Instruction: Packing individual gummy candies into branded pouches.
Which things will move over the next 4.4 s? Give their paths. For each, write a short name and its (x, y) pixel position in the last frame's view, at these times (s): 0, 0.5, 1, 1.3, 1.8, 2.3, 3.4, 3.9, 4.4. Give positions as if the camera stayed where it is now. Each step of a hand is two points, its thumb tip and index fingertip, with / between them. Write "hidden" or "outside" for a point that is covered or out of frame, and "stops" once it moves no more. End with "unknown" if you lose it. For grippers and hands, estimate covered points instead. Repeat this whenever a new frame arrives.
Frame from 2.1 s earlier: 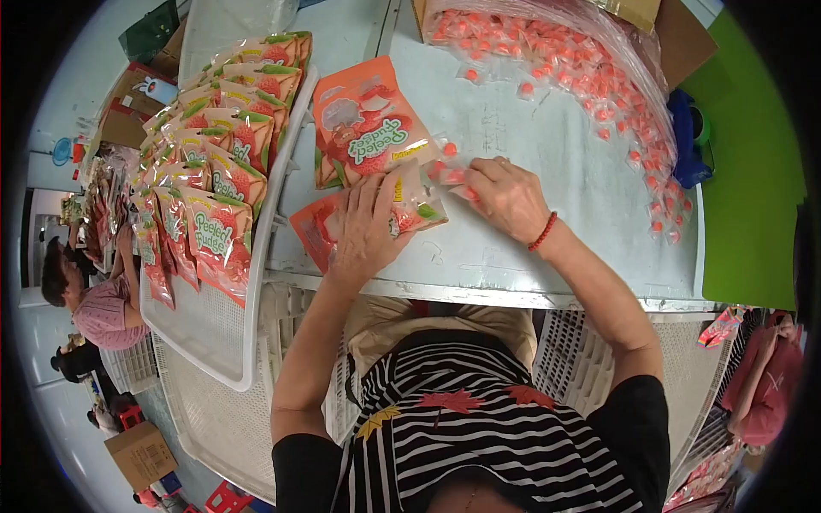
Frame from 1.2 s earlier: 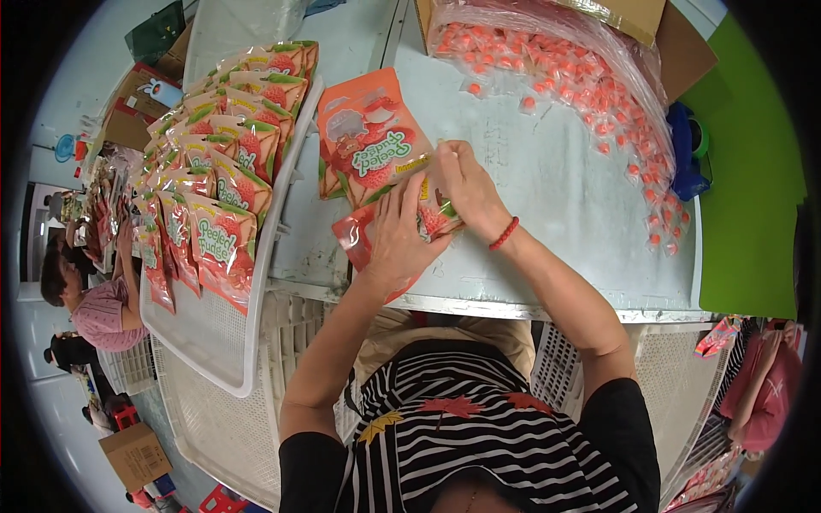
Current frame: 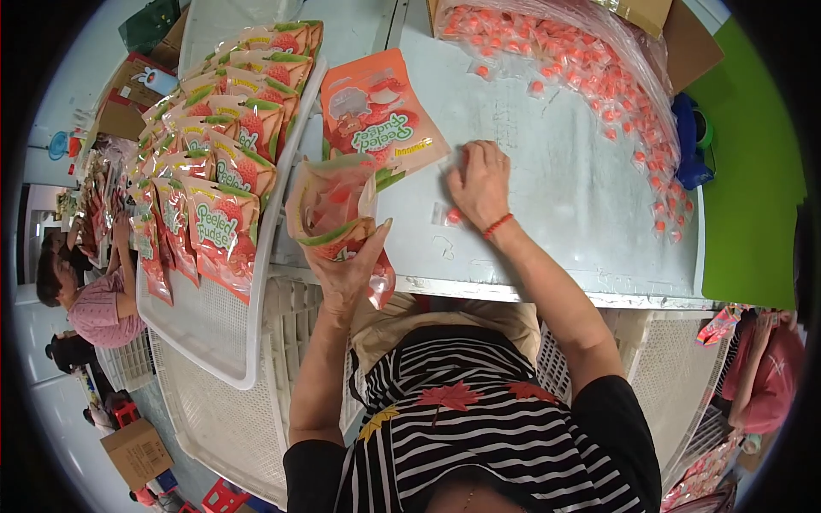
orange Peeled Fudge pouch: (340, 224) (352, 226) (424, 202) (436, 194) (443, 189) (444, 224) (452, 249) (414, 263) (249, 300)
handful of wrapped red gummies: (462, 186) (450, 211) (535, 117) (486, 130) hidden hidden hidden hidden hidden
left hand: (381, 229)/(330, 207) (391, 234)/(328, 201) (466, 210)/(405, 152) (476, 206)/(421, 145) (482, 194)/(423, 132) (429, 173)/(440, 183) (428, 198)/(435, 181) (410, 200)/(418, 182) (236, 238)/(238, 262)
right hand: (449, 170)/(466, 149) (430, 216)/(443, 184) (536, 82)/(529, 108) (474, 107)/(468, 104) (453, 183)/(460, 165) (481, 243)/(490, 210) (487, 222)/(500, 200) (434, 228)/(470, 204) (329, 260)/(357, 220)

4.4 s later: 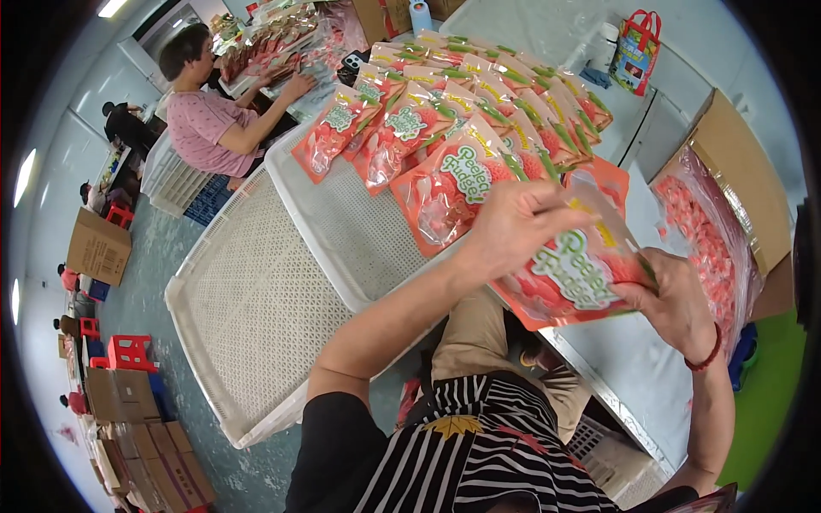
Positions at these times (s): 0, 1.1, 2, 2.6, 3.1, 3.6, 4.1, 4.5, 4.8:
orange Peeled Fudge pouch: (575, 263) (477, 182) (490, 187) stops
orange Peeled Fudge pouch: (603, 183) (603, 183) (603, 183) (599, 211) (634, 250) (633, 267) (650, 325) (649, 343) (647, 342)
orange Peeled Fudge pouch: hidden hidden hidden hidden (619, 209) (619, 209) (619, 209) (612, 212) (597, 210)
left hand: (584, 219)/(548, 228) (447, 178)/(393, 130) (573, 255)/(590, 239) (572, 246)/(581, 234) (613, 295)/(605, 282) (616, 313)/(628, 302) (632, 372)/(656, 355) (589, 256)/(607, 234) (575, 235)/(585, 220)
right hand: (616, 283)/(636, 275) (502, 239)/(501, 220) (585, 327)/(585, 321) (582, 326)/(584, 318) (620, 293)/(617, 295) (617, 322)/(621, 322) (655, 350)/(650, 333) (662, 359)/(654, 342) (658, 363)/(647, 343)

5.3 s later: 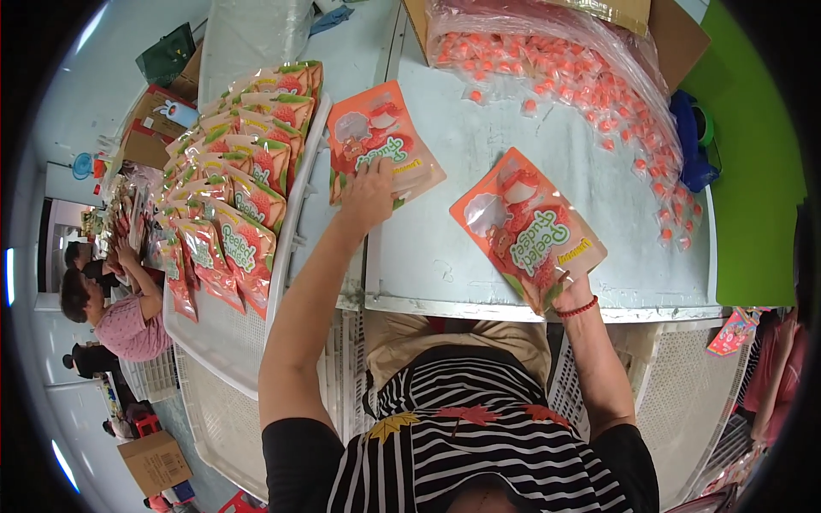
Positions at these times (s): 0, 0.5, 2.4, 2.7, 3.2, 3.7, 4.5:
orange Peeled Fudge pouch: (527, 228) (473, 262) (387, 262) (389, 259) (392, 259) (364, 250) (373, 253)
handful of wrapped red gummies: hidden hidden (529, 170) (529, 170) (513, 164) (470, 218) (470, 218)
left hand: (393, 194)/(389, 158) (493, 327)/(518, 236) (405, 282)/(363, 232) (408, 279)/(368, 230) (407, 280)/(366, 233) (391, 268)/(342, 222) (395, 270)/(349, 223)
right hand: (568, 225)/(537, 216) (511, 244)/(483, 232) (565, 166)/(562, 146) (563, 187)/(574, 160) (484, 179)/(489, 155) (496, 161)/(513, 134) (658, 150)/(644, 143)

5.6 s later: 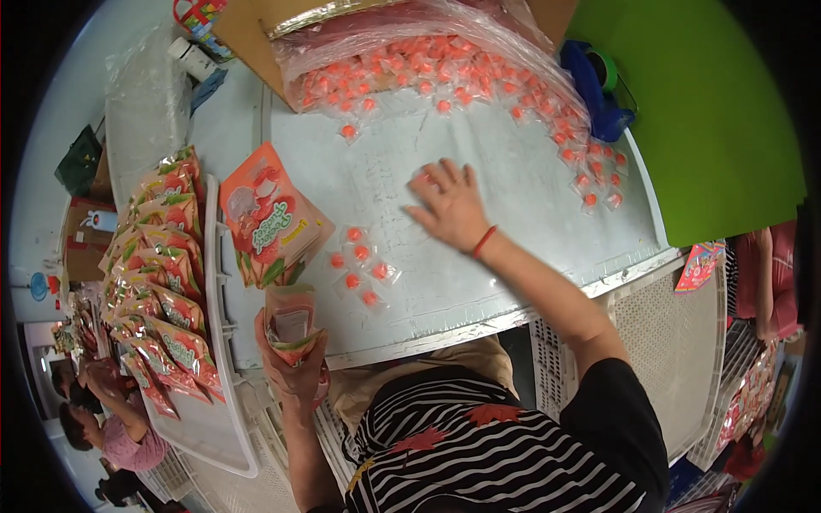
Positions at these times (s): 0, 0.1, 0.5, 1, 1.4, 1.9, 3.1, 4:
orange Peeled Fudge pouch: (293, 331) (293, 330) (287, 337) (297, 327) (290, 333) (288, 336) (338, 279) (259, 296)
handful of wrapped red gummies: (434, 190) (406, 210) (390, 235) stops
handful of wrapped red gummies: hidden hidden hidden (510, 166) (514, 170) (506, 170) (378, 205) hidden
left hand: (322, 337)/(263, 309) (323, 336)/(266, 308) (315, 345)/(260, 318) (325, 336)/(269, 306) (319, 340)/(269, 308) (315, 342)/(263, 312) (383, 275)/(322, 241) (313, 301)/(255, 281)
right hand: (411, 210)/(414, 183) (387, 229)/(390, 203) (492, 149)/(501, 127) (504, 162)/(510, 140) (591, 172)/(590, 161) (542, 138)/(531, 123) (369, 171)/(364, 170) (359, 273)/(358, 219)

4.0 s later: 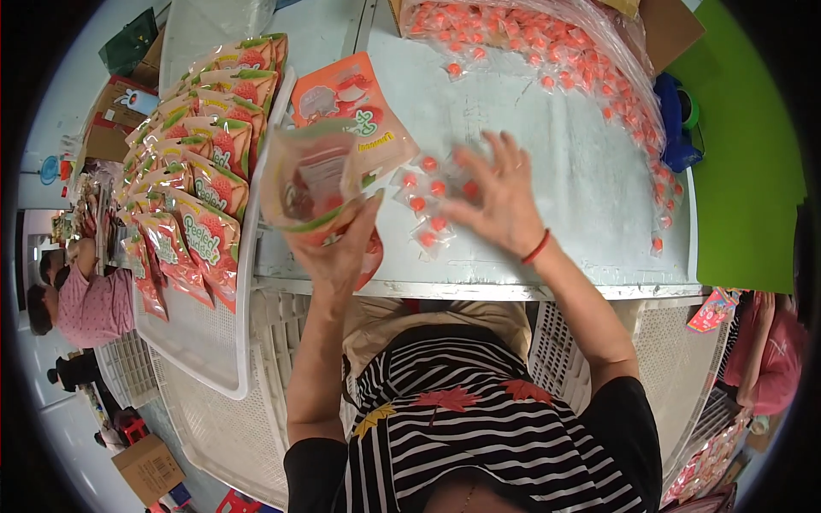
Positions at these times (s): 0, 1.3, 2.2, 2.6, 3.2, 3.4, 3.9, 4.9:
orange Peeled Fudge pouch: (321, 192) (375, 201) (316, 217) (316, 219) (376, 193) (387, 193) (372, 187) (384, 217)
handful of wrapped red gummies: (467, 183) (467, 183) (464, 171) (462, 180) (483, 139) (458, 108) hidden hidden
left hand: (383, 214)/(319, 177) (429, 207)/(381, 156) (353, 221)/(301, 211) (350, 227)/(325, 230) (425, 213)/(347, 162) (433, 209)/(361, 157) (437, 199)/(366, 153) (347, 174)/(368, 173)
right hand: (444, 198)/(460, 146) (419, 171)/(416, 146) (425, 190)/(433, 158) (442, 197)/(462, 148) (463, 127)/(467, 137) (466, 72)/(453, 76) (384, 195)/(397, 173) (420, 231)/(433, 208)

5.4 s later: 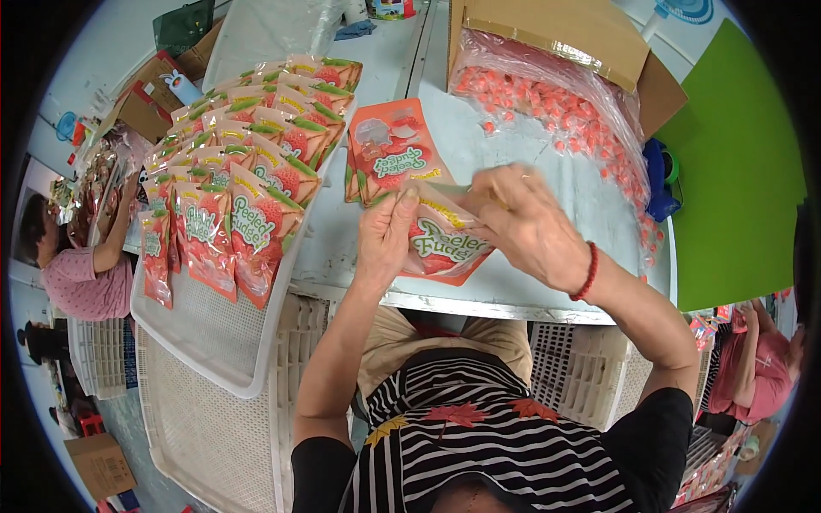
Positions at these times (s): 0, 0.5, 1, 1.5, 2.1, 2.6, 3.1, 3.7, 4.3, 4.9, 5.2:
orange Peeled Fudge pouch: (443, 235) (456, 244) (441, 243) (409, 194) (128, 251) (140, 273) (127, 276) (145, 226) (141, 226) (151, 257) (151, 257)
left hand: (409, 194)/(425, 196) (426, 200)/(432, 201) (417, 196)/(421, 204) (381, 190)/(311, 151) (169, 252)/(125, 256) (165, 274)/(138, 280) (143, 270)/(134, 281) (173, 222)/(140, 242) (167, 225)/(131, 242) (366, 197)/(368, 178) (398, 201)/(396, 185)
right hand: (469, 223)/(471, 203) (473, 219)/(484, 196) (471, 226)/(480, 215) (452, 196)/(447, 178) (161, 253)/(172, 256) (181, 264)/(189, 266) (164, 250)/(178, 245) (171, 225)/(172, 214) (446, 264)/(440, 253) (453, 257)/(451, 250) (450, 263)/(447, 254)

